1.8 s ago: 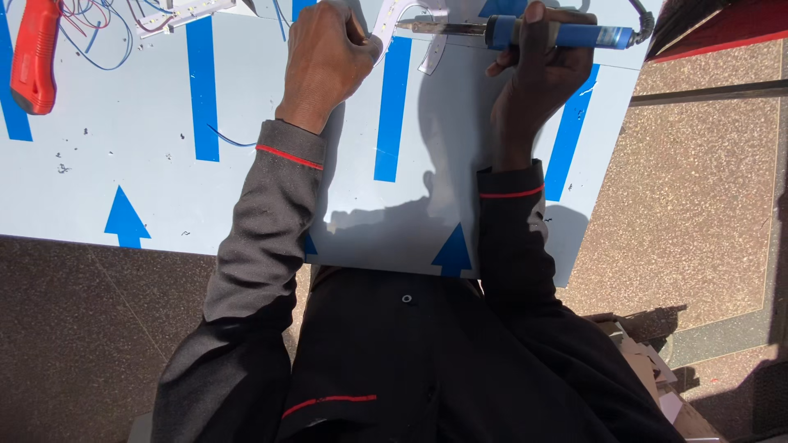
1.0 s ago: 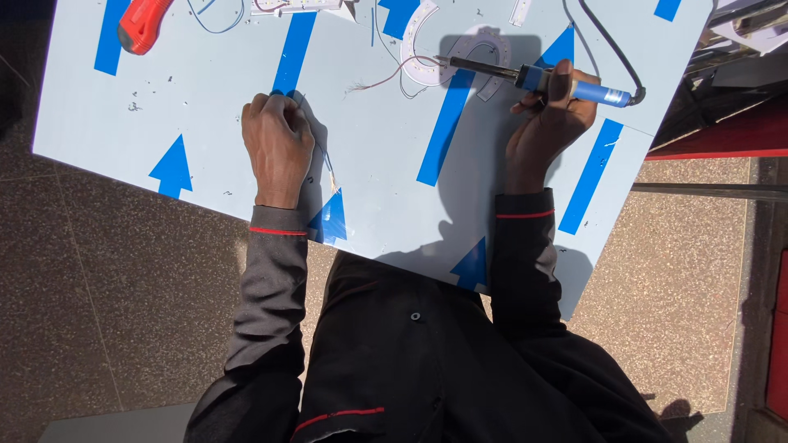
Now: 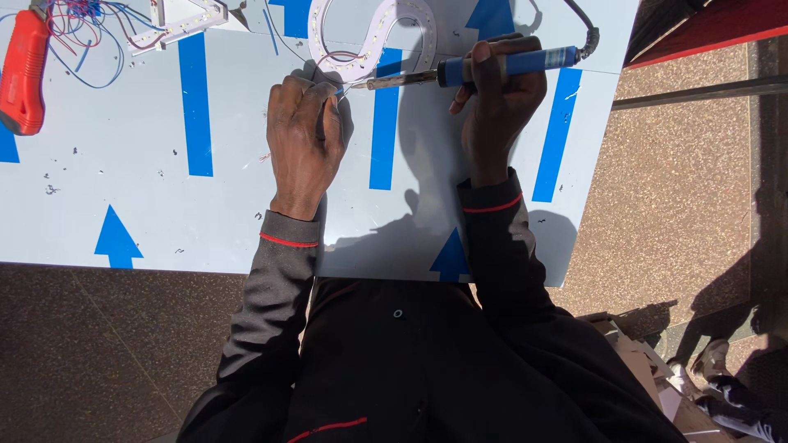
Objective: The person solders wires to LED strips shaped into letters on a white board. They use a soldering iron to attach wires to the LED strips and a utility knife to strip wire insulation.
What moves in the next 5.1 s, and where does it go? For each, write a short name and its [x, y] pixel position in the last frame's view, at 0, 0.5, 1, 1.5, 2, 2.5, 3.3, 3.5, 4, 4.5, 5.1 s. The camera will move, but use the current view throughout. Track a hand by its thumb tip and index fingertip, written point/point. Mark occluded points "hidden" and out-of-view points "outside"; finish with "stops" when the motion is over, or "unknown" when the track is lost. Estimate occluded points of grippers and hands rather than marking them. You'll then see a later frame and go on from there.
blue soldering iron: [461, 71] [452, 75] [451, 76] [450, 74] [473, 62] [482, 50] [473, 44] [471, 43] [468, 45] [472, 45] [491, 45]
short blue wire: [337, 92] [339, 95] [341, 95] [340, 94] [335, 74] [356, 56] hidden hidden hidden hidden hidden
short red wire: [320, 60] [320, 60] [320, 60] [320, 60] [320, 60] [270, 118] [274, 128] [274, 127] [275, 124] [269, 119] [262, 112]
left hand: [331, 107]/[336, 96] [332, 108]/[338, 102] [334, 107]/[339, 100] [333, 106]/[337, 101] [327, 88]/[331, 78] [354, 67]/[354, 67] [360, 64]/[359, 62] [360, 64]/[360, 61] [357, 68]/[358, 61] [356, 72]/[357, 66] [356, 72]/[357, 71]
right hand: [482, 57]/[487, 62] [473, 62]/[482, 60] [473, 65]/[482, 62] [473, 62]/[480, 62] [501, 45]/[503, 55] [498, 36]/[511, 46] [500, 27]/[502, 44] [500, 26]/[501, 44] [494, 31]/[500, 44] [497, 30]/[501, 45] [518, 29]/[516, 41]

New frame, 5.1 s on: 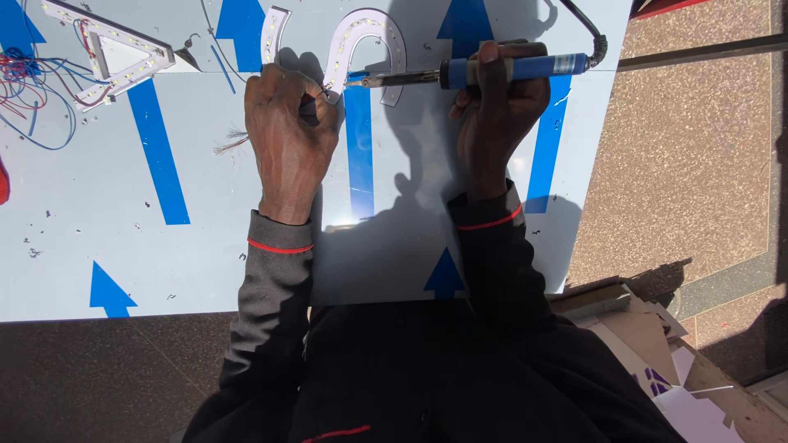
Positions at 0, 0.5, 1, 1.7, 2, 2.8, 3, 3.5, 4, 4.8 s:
blue soldering iron: [462, 74] [461, 77] [463, 78] [470, 73] [464, 75] [438, 81] [436, 81] [438, 80] stops
short red wire: [235, 143] [236, 144] [235, 143] [238, 149] [237, 162] [270, 68] stops
left hand: [322, 107]/[322, 108] [332, 103]/[322, 101] [330, 101]/[320, 98] [328, 107]/[320, 110] [330, 104]/[319, 102] [320, 99]/[313, 93] stops
right hand: [490, 57]/[490, 66] [490, 61]/[490, 68] [490, 62]/[490, 70] [499, 54]/[494, 65] [494, 55]/[491, 68] [460, 73]/[470, 73] [456, 75]/[467, 73] [460, 73]/[470, 73] [469, 71]/[476, 73] [468, 69]/[475, 72]

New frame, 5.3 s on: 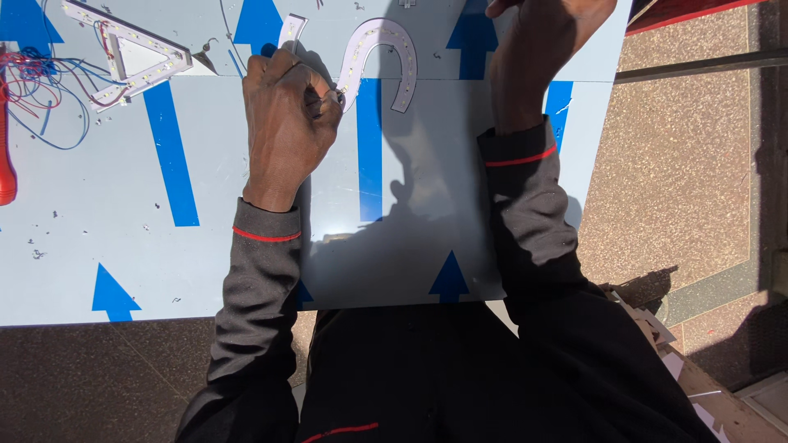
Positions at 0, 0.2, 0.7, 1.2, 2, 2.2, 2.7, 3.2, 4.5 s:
blue soldering iron: [502, 46] [519, 32] outside outside outside outside [508, 7] [494, 35] outside
short blue wire: hidden hidden hidden hidden [327, 108] [321, 110] [293, 124] stops
short red wire: [289, 69] [290, 75] [288, 73] [288, 73] [324, 102] [320, 104] [300, 116] stops
left hand: [336, 109]/[327, 101] [339, 110]/[328, 103] [339, 110]/[330, 109] [340, 108]/[327, 105] [319, 118]/[319, 105] [313, 135]/[328, 118] [261, 154]/[260, 138] [223, 201]/[242, 181] [293, 18]/[335, 5]

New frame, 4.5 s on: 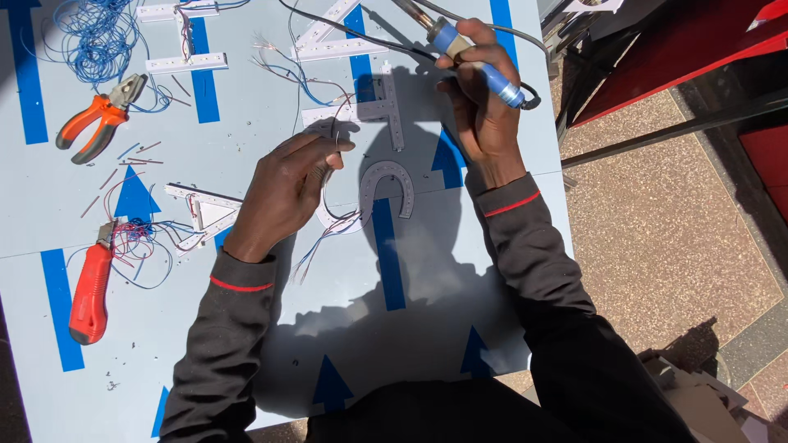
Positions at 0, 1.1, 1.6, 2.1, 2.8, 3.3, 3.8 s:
blue soldering iron: [448, 39] [444, 49] [435, 61] [446, 69] [446, 74] [412, 59] [405, 61]
short red wire: [335, 121] [331, 133] [275, 116] [260, 128] [239, 146] stops
thin gray solder wire: [297, 86] [297, 86] [271, 84] [239, 65] [245, 76] [216, 88] [217, 81]
left hand: [323, 171]/[349, 159] [349, 110]/[351, 92] [273, 126]/[278, 97] [309, 100]/[316, 100] [330, 99]/[333, 94] [311, 113]/[314, 111] [317, 119]/[321, 113]
right hand: [464, 82]/[462, 72] [474, 77]/[470, 71] [464, 82]/[459, 75] [479, 67]/[467, 65] [479, 45]/[472, 73] [432, 40]/[437, 39] [425, 44]/[420, 48]

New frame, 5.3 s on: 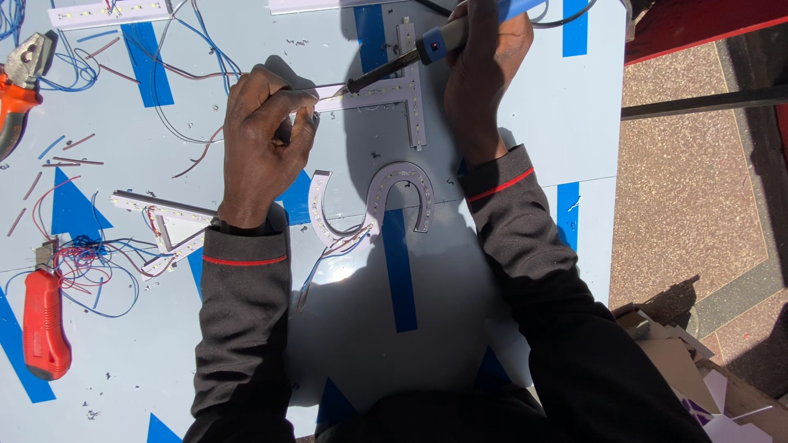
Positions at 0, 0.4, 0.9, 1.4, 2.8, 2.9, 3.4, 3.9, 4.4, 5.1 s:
right hand: [449, 34]/[458, 11] [449, 35]/[461, 13] [457, 33]/[463, 24] [481, 19]/[483, 21] [484, 21]/[492, 11] [485, 22]/[487, 14] [485, 22]/[486, 17] [484, 19]/[485, 12] [471, 26]/[485, 10] [476, 29]/[491, 10]

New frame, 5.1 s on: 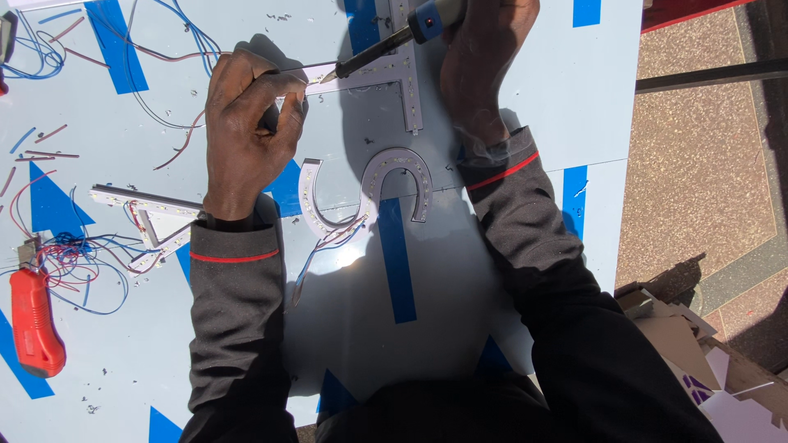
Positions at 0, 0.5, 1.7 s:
right hand: outside outside outside/[483, 21]

